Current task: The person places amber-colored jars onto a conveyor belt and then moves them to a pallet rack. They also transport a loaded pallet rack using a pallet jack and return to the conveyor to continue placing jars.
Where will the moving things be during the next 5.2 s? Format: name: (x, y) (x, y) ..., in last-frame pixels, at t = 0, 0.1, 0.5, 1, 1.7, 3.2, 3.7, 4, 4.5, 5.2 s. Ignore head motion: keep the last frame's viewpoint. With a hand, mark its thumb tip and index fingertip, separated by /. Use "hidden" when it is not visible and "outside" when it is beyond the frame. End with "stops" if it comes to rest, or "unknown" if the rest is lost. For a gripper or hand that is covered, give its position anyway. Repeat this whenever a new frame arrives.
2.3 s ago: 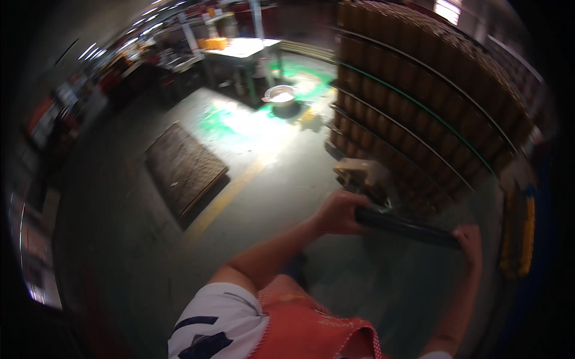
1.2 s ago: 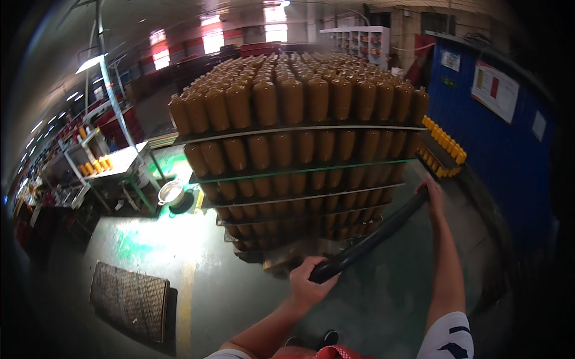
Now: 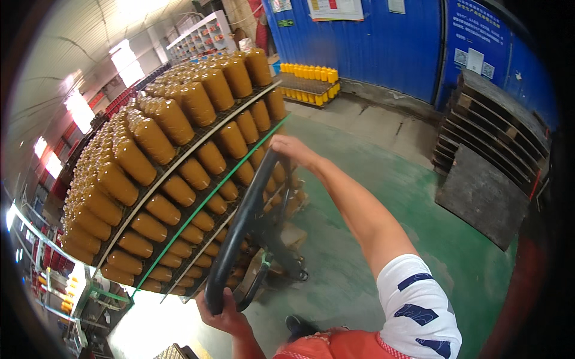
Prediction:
pallet jack with black handle: (262, 232) (248, 225) (230, 239) (174, 249) (170, 229) (224, 219) (245, 165) (235, 147) (226, 129) (215, 114)
pallet rack stacked with amber jars: (180, 175) (170, 168) (147, 184) (120, 178) (132, 163) (142, 221) (148, 200) (147, 190) (147, 176) (150, 166)
left hand: (224, 287)/(211, 287) (212, 285)/(201, 284) (191, 289)/(179, 286) (147, 223)/(140, 218) (147, 204)/(146, 204) (173, 182)/(175, 178) (185, 153)/(184, 149) (186, 145)/(184, 144) (184, 131)/(181, 132) (179, 122)/(178, 124)
right hand: (270, 143)/(272, 150) (263, 148)/(264, 148) (262, 170)/(264, 161) (250, 250)/(254, 258) (240, 252)/(244, 263) (271, 195)/(272, 191) (301, 119)/(302, 114) (274, 110)/(275, 108) (255, 94)/(254, 92) (236, 86)/(235, 86)

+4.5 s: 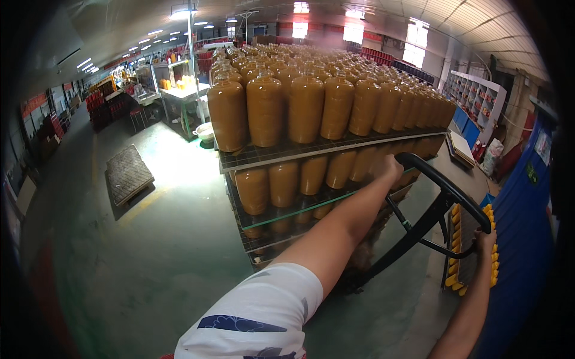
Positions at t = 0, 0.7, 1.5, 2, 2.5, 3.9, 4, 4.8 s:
pallet jack with black handle: (427, 223) (429, 183) (417, 160) (411, 151) (413, 142) (419, 141) stops
pallet rack stacked with amber jars: (314, 144) (327, 137) (333, 122) (342, 118) (350, 113) (367, 107) (367, 107) (373, 108)
left hand: (399, 166)/(394, 160) (401, 146)/(398, 145) (390, 137)/(386, 136) (378, 128)/(378, 127) (413, 142)/(411, 142) (416, 144)/(418, 152) (417, 145)/(419, 150) (426, 152)/(427, 155)
right hand: (478, 231)/(479, 229) (465, 184)/(465, 183) (444, 150)/(444, 147) (428, 136)/(427, 133) (407, 119)/(406, 116) (418, 120)/(417, 117) (416, 119)/(415, 116) (417, 116)/(412, 115)

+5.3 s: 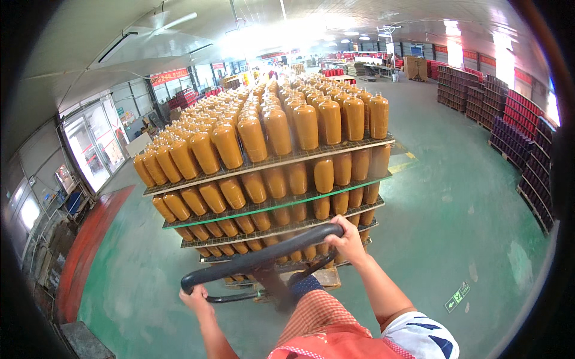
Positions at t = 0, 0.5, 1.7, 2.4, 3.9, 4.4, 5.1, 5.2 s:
left hand: (198, 281)/(195, 284) (196, 277)/(194, 279) (187, 279)/(183, 280) (188, 281)/(180, 277) (398, 177)/(398, 178) (389, 134)/(390, 136) (327, 71)/(323, 65) (321, 70)/(317, 64)
right hand: (321, 238)/(329, 229) (320, 235)/(328, 225) (315, 237)/(324, 225) (313, 235)/(324, 221) (436, 97)/(433, 97) (414, 79)/(411, 79) (332, 68)/(327, 62) (325, 68)/(319, 62)

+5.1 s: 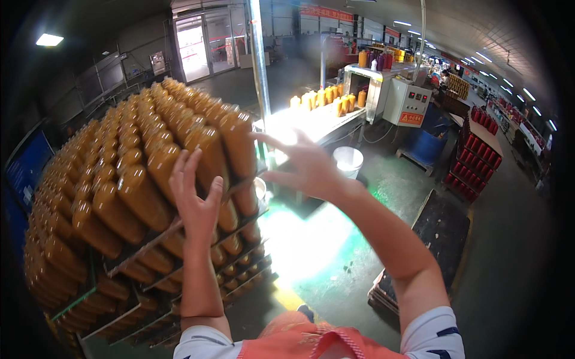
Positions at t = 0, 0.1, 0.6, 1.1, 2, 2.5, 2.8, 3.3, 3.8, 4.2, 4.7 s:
white plastic bucket: (347, 165) (347, 165) (347, 165) (347, 165) (347, 165) (347, 165) (347, 165) (347, 165) (347, 165) (347, 164) (344, 178)
amber jar: (208, 160) (208, 160) (218, 163) (324, 119) (347, 118) (352, 116) (338, 92) (335, 96) (350, 95) stops
amber jar: (238, 144) (238, 144) (266, 122) (357, 117) (368, 118) (372, 119) (348, 94) (339, 96) stops
left hand: (216, 181)/(199, 152) (223, 159)/(207, 132) (204, 160)/(195, 138) (311, 115)/(302, 110) (343, 119)/(350, 119) (342, 117)/(345, 120) (339, 101)/(337, 98) (338, 105)/(336, 101) (346, 147)/(341, 148) (354, 189)/(338, 190) (355, 190)/(340, 191)
right hand: (268, 179)/(259, 139) (246, 159)/(238, 121) (273, 136)/(260, 111) (364, 107)/(357, 107) (368, 116)/(362, 115) (376, 114)/(370, 115) (348, 95)/(347, 90) (342, 101)/(341, 95) (356, 154)/(359, 160) (355, 172)/(354, 174) (354, 185)/(354, 189)

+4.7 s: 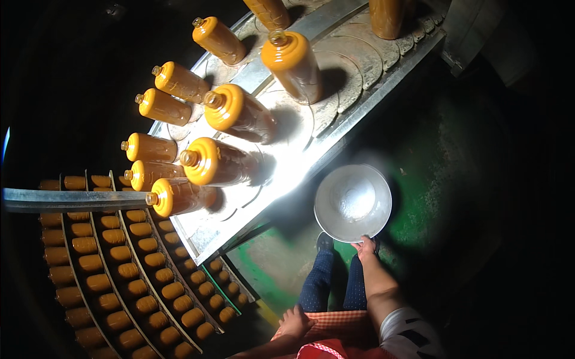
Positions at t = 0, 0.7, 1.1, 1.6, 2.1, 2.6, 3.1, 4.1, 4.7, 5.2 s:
white plastic bucket: (352, 203) (366, 209) stops
amber jar: (239, 113) (284, 89) (326, 48) hidden hidden hidden hidden hidden hidden hidden
amber jar: hidden hidden hidden outside outside outside (203, 337) (348, 248) (172, 234) (202, 229)
amber jar: hidden hidden hidden hidden (100, 354) (91, 342) (245, 314) (444, 262) (448, 221) (434, 135)
left hand: (317, 321)/(297, 305) (271, 327)/(277, 326) (265, 327)/(269, 326) (258, 351)/(261, 347) outside outside (164, 331)/(168, 308) (377, 233)/(384, 234) (173, 238)/(157, 220) (203, 243)/(192, 226)
right hand: (362, 235)/(363, 232) (303, 76)/(316, 51) (345, 38)/(354, 29) (401, 146)/(408, 164) (107, 350)/(94, 347) (90, 334)/(79, 330) (244, 288)/(240, 253) (457, 226)/(438, 221) (470, 173)/(448, 161) (478, 120)/(477, 81)

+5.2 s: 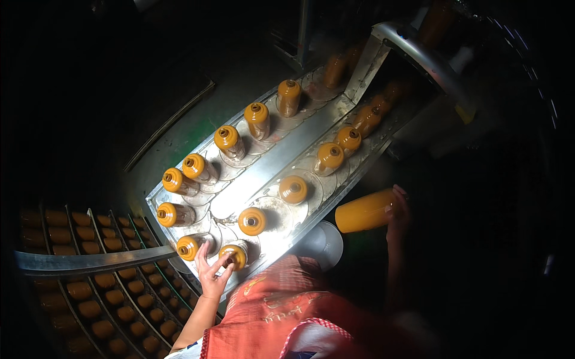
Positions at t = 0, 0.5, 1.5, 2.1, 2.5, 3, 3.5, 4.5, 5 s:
amber jar: (234, 256) (261, 232) hidden hidden hidden hidden hidden hidden hidden
amber jar: (367, 211) (308, 85) hidden hidden hidden hidden hidden hidden hidden
amber jar: hidden hidden hidden hidden hidden hidden hidden (262, 348) (296, 279)
amber jar: hidden hidden hidden hidden hidden hidden hidden (320, 335) (347, 291)
left hand: (230, 266)/(227, 254) (212, 233)/(209, 220) (266, 221)/(259, 201) (284, 225)/(269, 208) (326, 335)/(324, 327) outside unknown
right hand: (388, 205)/(393, 187) (303, 84)/(305, 69) (299, 149)/(301, 139) (342, 226)/(343, 218) (335, 302)/(333, 297) (266, 339)/(261, 338) unknown

